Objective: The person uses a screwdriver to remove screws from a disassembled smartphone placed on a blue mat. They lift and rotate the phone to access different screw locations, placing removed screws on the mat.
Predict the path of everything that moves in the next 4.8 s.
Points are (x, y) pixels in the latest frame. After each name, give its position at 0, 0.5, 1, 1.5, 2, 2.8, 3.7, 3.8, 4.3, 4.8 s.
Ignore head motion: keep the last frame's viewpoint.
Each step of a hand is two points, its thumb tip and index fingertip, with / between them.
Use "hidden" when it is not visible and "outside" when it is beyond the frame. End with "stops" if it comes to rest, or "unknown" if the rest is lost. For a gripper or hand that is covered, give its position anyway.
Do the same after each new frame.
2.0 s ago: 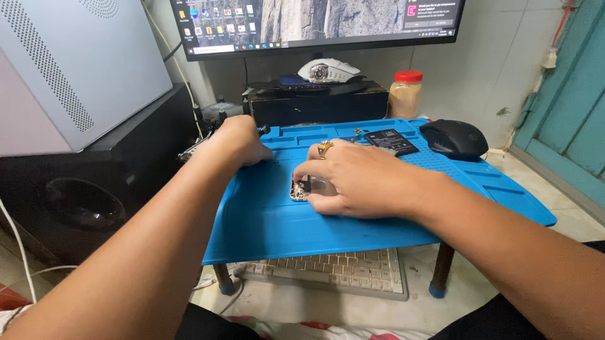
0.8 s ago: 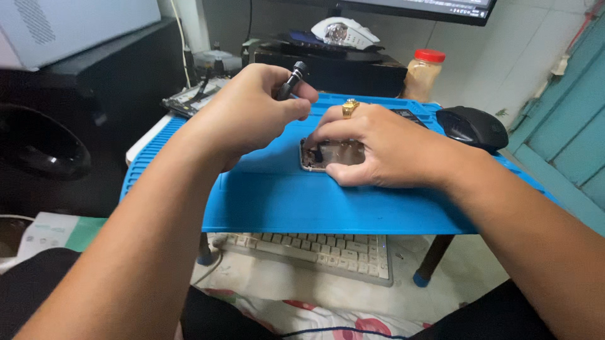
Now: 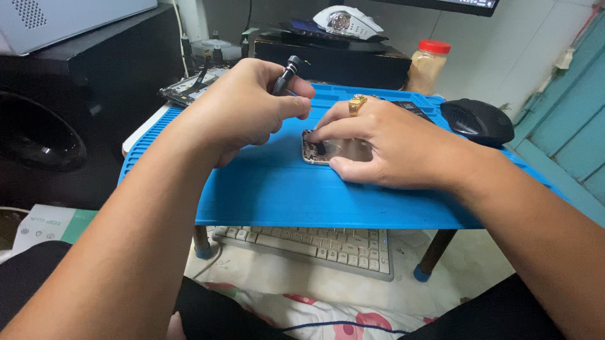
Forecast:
black precision screwdriver: (282, 83) (289, 86) (293, 81) (297, 79) (248, 60) (248, 62) (234, 69) (236, 76) (244, 73) (246, 71)
tiny metal bracket: hidden hidden (331, 109) (332, 107) (319, 126) (309, 137) hidden hidden hidden hidden
left hand: (306, 109)/(310, 101) (325, 110)/(318, 101) (332, 108)/(324, 92) (334, 100)/(326, 91) (272, 68)/(274, 73) (273, 69)/(274, 76) (234, 26)/(268, 51) (220, 19)/(257, 49) (252, 67)/(257, 71) (252, 70)/(257, 69)
right hand: (336, 164)/(309, 148) (327, 121)/(327, 115) (333, 110)/(330, 108) (338, 102)/(337, 104) (325, 123)/(326, 129) (308, 138)/(312, 142) (314, 136)/(317, 137) (315, 152)/(316, 132) (325, 162)/(319, 136) (330, 120)/(327, 118)

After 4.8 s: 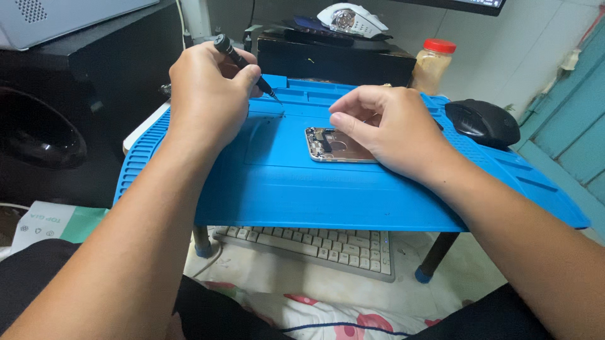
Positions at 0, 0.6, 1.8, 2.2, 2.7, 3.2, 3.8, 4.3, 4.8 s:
black precision screwdriver: (249, 69) (286, 72) (290, 75) (290, 75) (291, 76) (291, 77) (290, 76) stops
left hand: (255, 68)/(259, 67) (281, 55)/(289, 66) (291, 59)/(296, 73) (292, 59)/(295, 74) (292, 59)/(297, 74) (296, 60)/(296, 76) (290, 58)/(293, 72) (285, 56)/(290, 65) (286, 54)/(292, 63)
right hand: (333, 119)/(330, 117) (337, 115)/(338, 105) (336, 118)/(338, 110) (338, 116)/(343, 114) (334, 121)/(340, 118) (336, 118)/(343, 120) (339, 116)/(345, 120) (341, 109)/(345, 119) (339, 109)/(344, 113)

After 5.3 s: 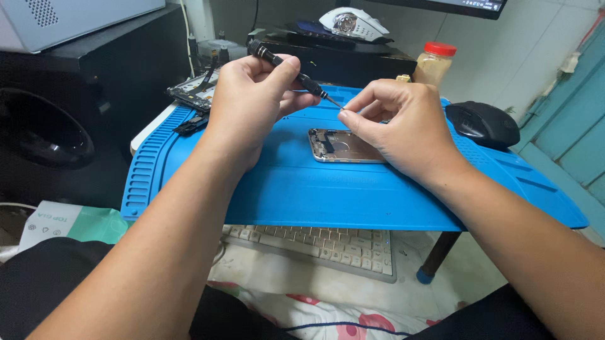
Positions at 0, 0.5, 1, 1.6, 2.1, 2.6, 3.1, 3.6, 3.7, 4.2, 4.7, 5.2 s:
black precision screwdriver: (297, 76) (298, 77) (296, 74) (298, 70) (304, 75) (308, 77) (325, 76) stops
left hand: (296, 62)/(302, 72) (296, 58)/(301, 72) (294, 60)/(300, 60) (306, 72)/(286, 13) (312, 78)/(301, 21) (316, 80)/(309, 21) (327, 85)/(337, 25) (332, 76)/(348, 26) (322, 76)/(345, 24) (321, 64)/(350, 26) (318, 67)/(342, 23) (332, 73)/(342, 29)
right hand: (341, 117)/(345, 120) (340, 117)/(343, 120) (339, 122)/(338, 116) (293, 176)/(305, 143) (290, 180)/(309, 152) (290, 180)/(308, 151) (295, 173)/(310, 161) (295, 171)/(308, 150) (294, 169)/(308, 148) (295, 170)/(308, 150) (296, 171)/(311, 153) (295, 171)/(308, 148)

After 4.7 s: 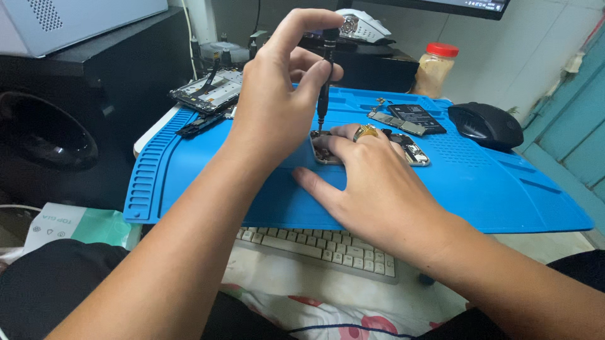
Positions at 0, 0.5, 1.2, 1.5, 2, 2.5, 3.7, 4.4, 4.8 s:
black precision screwdriver: (325, 80) (326, 82) (281, 66) (282, 70) (278, 72) (280, 73) (274, 77) (277, 79) (261, 72)
phone logic board: (397, 122) (397, 122) (397, 122) (397, 122) (397, 122) (397, 122) (397, 122) (393, 122) (394, 105)
left hand: (318, 69)/(341, 25) (331, 75)/(341, 31) (281, 47)/(265, 8) (278, 52)/(260, 12) (272, 51)/(250, 16) (273, 53)/(251, 18) (260, 46)/(246, 21) (262, 47)/(248, 23) (251, 48)/(243, 17)
right hand: (297, 173)/(312, 154) (295, 172)/(309, 150) (299, 172)/(310, 146) (302, 168)/(315, 146) (305, 165)/(312, 148) (306, 163)/(316, 145) (408, 118)/(415, 115) (409, 134)/(414, 134) (422, 113)/(417, 115)

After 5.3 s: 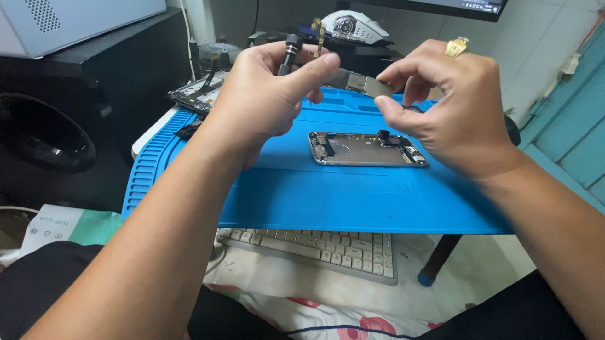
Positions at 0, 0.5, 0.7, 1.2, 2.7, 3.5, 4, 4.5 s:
black precision screwdriver: (286, 64) (285, 58) (287, 61) (293, 78) (301, 100) (331, 107) (332, 110) (297, 96)
phone logic board: (360, 84) (360, 91) (364, 81) (348, 113) (337, 131) hidden hidden (356, 138)
left hand: (335, 57)/(331, 70) (346, 69)/(337, 68) (340, 92)/(339, 67) (335, 118)/(327, 113) (307, 133)/(320, 132) (325, 134)/(328, 134) (328, 130)/(338, 135) (319, 111)/(312, 126)
right hand: (378, 99)/(385, 86) (376, 96)/(377, 100) (388, 86)/(388, 93) (368, 110)/(373, 106) (327, 161)/(349, 171) (330, 167)/(341, 163) (334, 162)/(344, 167) (356, 166)/(345, 127)

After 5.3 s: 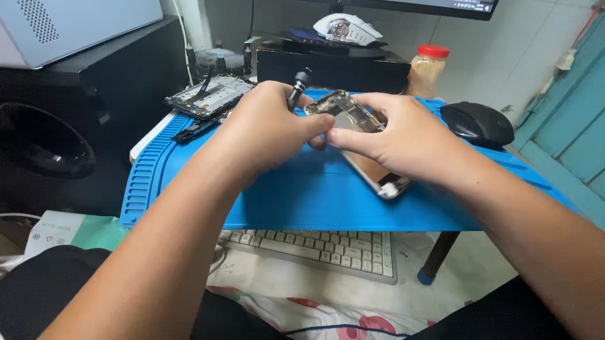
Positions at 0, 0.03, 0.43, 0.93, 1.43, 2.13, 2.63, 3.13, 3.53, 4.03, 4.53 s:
black precision screwdriver: (294, 96) (292, 95) (272, 91) (260, 87) (263, 85) (271, 72) (271, 78) (245, 70) (258, 70) (269, 73) (272, 56)
open smartphone housing: (358, 144) (355, 145) (348, 150) (341, 131) (343, 127) (347, 122) (345, 128) (374, 153) (369, 156) (366, 152) (358, 153)
phone logic board: (358, 116) (355, 117) (356, 129) (355, 108) (356, 104) (360, 97) (359, 103) (364, 132) (349, 134) (347, 130) (339, 134)
left hand: (325, 124)/(318, 137) (324, 126)/(319, 138) (303, 119)/(310, 116) (302, 88)/(292, 99) (304, 86)/(289, 101) (305, 68)/(298, 85) (311, 73)/(306, 91) (279, 90)/(283, 107) (258, 84)/(242, 88) (256, 99)/(251, 95) (303, 70)/(308, 54)
right hand: (327, 137)/(322, 121) (325, 137)/(317, 122) (341, 127)/(323, 123) (342, 108)/(332, 98) (344, 105)/(334, 96) (347, 94)/(339, 88) (346, 102)/(331, 97) (363, 128)/(356, 129) (356, 129)/(344, 128) (359, 131)/(348, 120) (352, 134)/(342, 122)

